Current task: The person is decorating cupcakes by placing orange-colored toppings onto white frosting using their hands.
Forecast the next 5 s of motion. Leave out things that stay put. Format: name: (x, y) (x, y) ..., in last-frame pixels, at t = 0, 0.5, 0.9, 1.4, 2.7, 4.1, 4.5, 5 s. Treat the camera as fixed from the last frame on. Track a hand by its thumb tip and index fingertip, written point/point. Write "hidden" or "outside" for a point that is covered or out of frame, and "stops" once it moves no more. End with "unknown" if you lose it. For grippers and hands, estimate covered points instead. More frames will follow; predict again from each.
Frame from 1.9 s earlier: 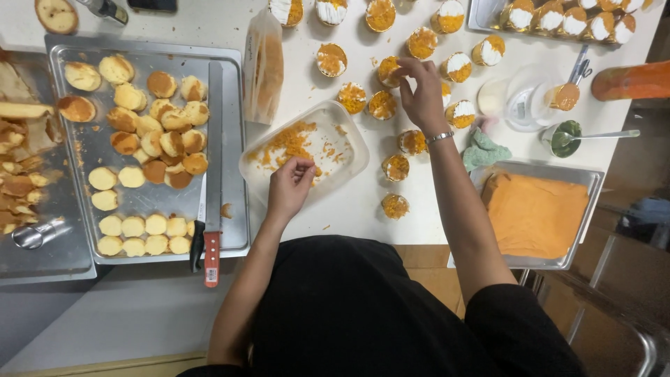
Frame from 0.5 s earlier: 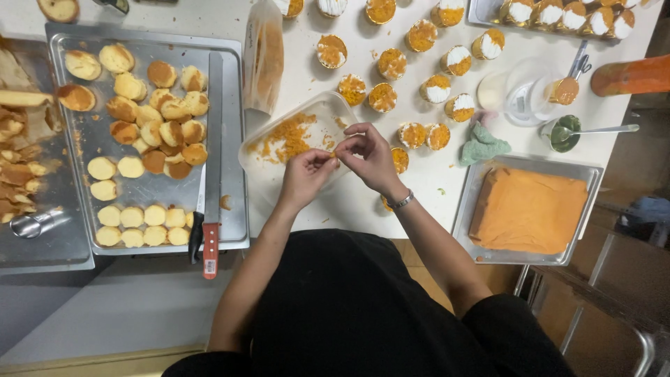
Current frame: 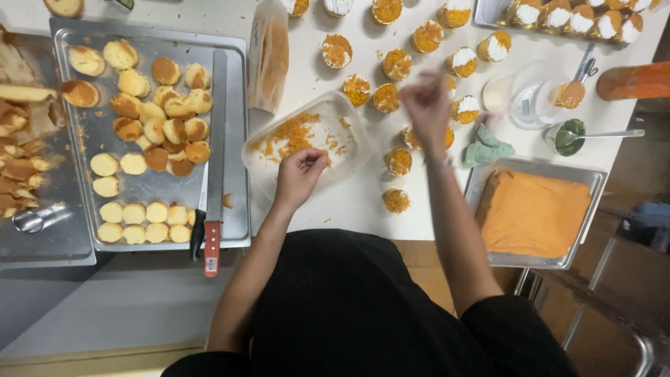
pinch of orange shredded topping: (325, 157) (317, 158) (319, 157) (332, 152) (309, 150) (328, 168) (342, 166) (364, 166)
left hand: (324, 160)/(325, 157) (319, 159)/(319, 157) (320, 159)/(319, 156) (329, 157)/(330, 155) (311, 152)/(311, 152) (326, 171)/(323, 170) (341, 171)/(338, 167) (363, 171)/(363, 168)
right hand: (403, 90)/(418, 74) (414, 61)/(419, 44) (424, 63)/(420, 45) (338, 153)/(340, 134) (351, 52)/(354, 29) (332, 171)/(336, 151) (348, 169)/(357, 148) (369, 169)/(381, 147)

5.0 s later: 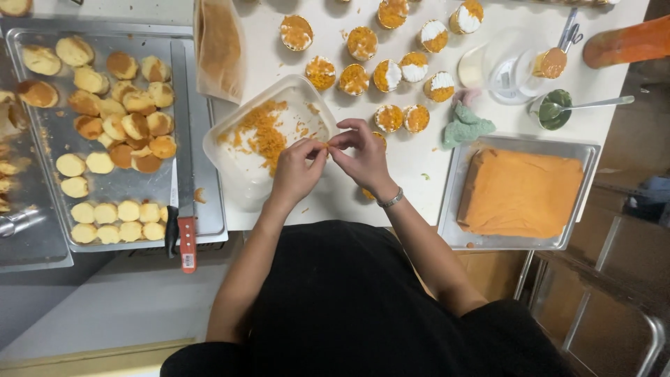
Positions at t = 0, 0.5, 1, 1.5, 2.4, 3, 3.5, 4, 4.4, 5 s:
pinch of orange shredded topping: (326, 146) (328, 139) (325, 140) (325, 141) (307, 140) hidden hidden hidden hidden hidden
pinch of orange shredded topping: hidden hidden hidden hidden hidden hidden (305, 133) (322, 132) (321, 136) (315, 137)
left hand: (325, 151)/(325, 148) (326, 146)/(325, 143) (321, 143)/(320, 142) (322, 145)/(321, 141) (303, 146)/(305, 141) (296, 154)/(297, 144) (303, 136)/(301, 133) (320, 135)/(322, 135) (320, 141)/(321, 139) (316, 140)/(312, 134)
right hand: (331, 148)/(341, 124) (335, 141)/(346, 120) (335, 140)/(349, 119) (335, 141)/(351, 116) (392, 76)/(407, 53) (402, 67)/(413, 46) (378, 89)/(382, 77) (329, 139)/(336, 118) (325, 135)/(336, 114) (322, 140)/(333, 116)

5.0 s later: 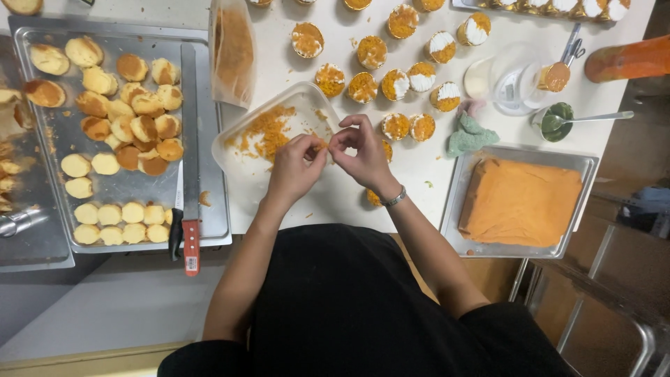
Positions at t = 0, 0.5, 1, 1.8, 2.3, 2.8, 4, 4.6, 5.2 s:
right hand: (332, 149)/(343, 125) (331, 147)/(343, 124) (345, 138)/(362, 115) (335, 151)/(347, 125) (337, 147)/(350, 123) (332, 151)/(341, 126) (330, 155)/(338, 131) (332, 151)/(342, 127) (328, 157)/(328, 135)

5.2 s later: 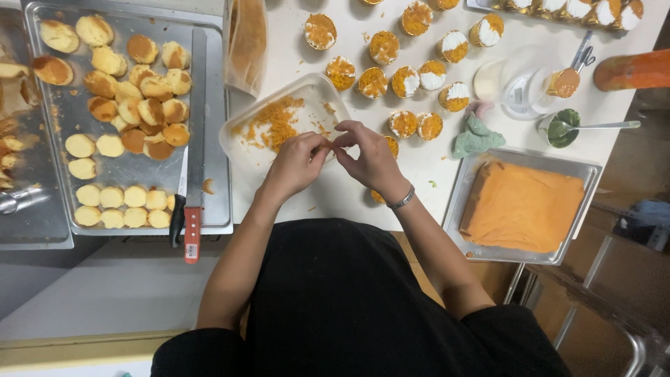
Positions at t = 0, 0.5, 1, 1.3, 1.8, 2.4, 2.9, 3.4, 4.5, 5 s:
pinch of orange shredded topping: (330, 143) (326, 139) (324, 137) (328, 140) (326, 138) (329, 141) (331, 139) (313, 142) (318, 136) (325, 135)
left hand: (327, 151)/(328, 148) (327, 145)/(326, 141) (324, 145)/(323, 141) (326, 147)/(328, 141) (330, 144)/(327, 141) (329, 148)/(330, 141) (332, 146)/(330, 143) (315, 144)/(313, 142) (316, 142)/(318, 140) (306, 134)/(323, 134)
right hand: (336, 151)/(338, 129) (343, 143)/(356, 116) (350, 135)/(360, 112) (337, 147)/(338, 126) (348, 137)/(363, 115) (339, 150)/(342, 128) (342, 142)/(357, 121) (408, 102)/(416, 95) (382, 109)/(383, 98) (329, 143)/(328, 128)

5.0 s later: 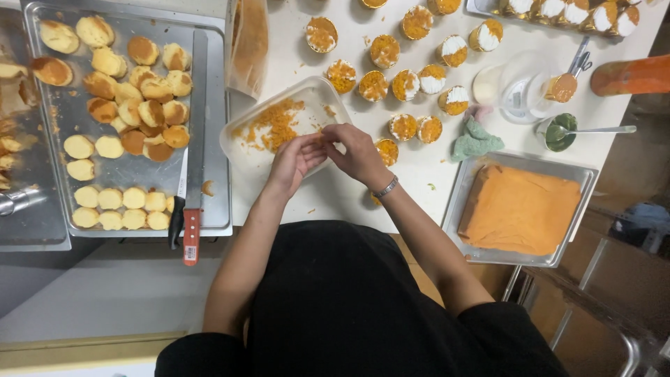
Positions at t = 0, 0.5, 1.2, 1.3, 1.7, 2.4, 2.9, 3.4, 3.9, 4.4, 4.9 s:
pinch of orange shredded topping: (322, 137) (419, 92) (419, 95) (420, 95) hidden hidden hidden hidden hidden hidden hidden
left hand: (304, 137)/(320, 136) (302, 149)/(295, 141) (289, 147)/(283, 136) (288, 147)/(282, 136) (288, 148)/(281, 137) (287, 149)/(281, 138) (297, 146)/(298, 138) (314, 140)/(317, 138) (330, 139)/(333, 136) (308, 143)/(305, 146) (298, 146)/(295, 143)
right hand: (326, 145)/(326, 131) (420, 91)/(432, 82) (427, 90)/(437, 81) (427, 95)/(439, 82) (415, 93)/(425, 83) (412, 96)/(426, 86) (414, 104)/(415, 97) (401, 115)/(402, 106) (339, 142)/(347, 126) (412, 99)/(423, 88) (416, 98)/(427, 83)

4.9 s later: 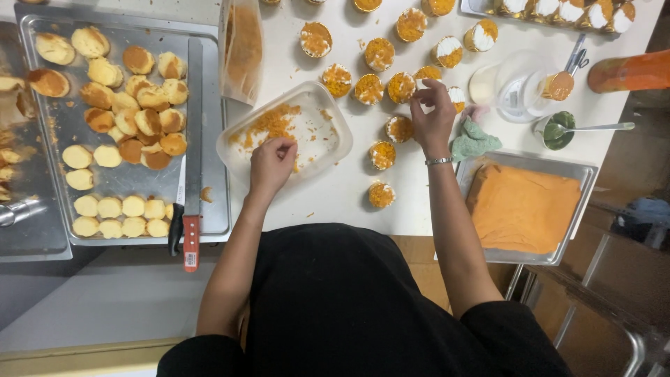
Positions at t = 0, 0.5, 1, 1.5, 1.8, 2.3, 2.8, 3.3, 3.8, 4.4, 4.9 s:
clump of orange shredded topping: hidden hidden (290, 153) (301, 141) (310, 139) (295, 141) (288, 138) (277, 139) stops
left hand: (296, 147)/(293, 144) (294, 147)/(291, 147) (284, 150)/(287, 145) (299, 145)/(295, 142) (304, 144)/(304, 142) (290, 139)/(290, 137) (286, 142)/(288, 138) (278, 147)/(278, 145) (273, 147)/(272, 142) stops
right hand: (413, 96)/(424, 81) (410, 99)/(426, 77) (408, 89)/(423, 70) (348, 134)/(349, 119) (321, 139)/(324, 120) (316, 136)/(322, 123) (293, 142)/(299, 123) (285, 145)/(291, 126) (280, 144)/(286, 127) (286, 141)/(293, 125) (280, 145)/(285, 130)

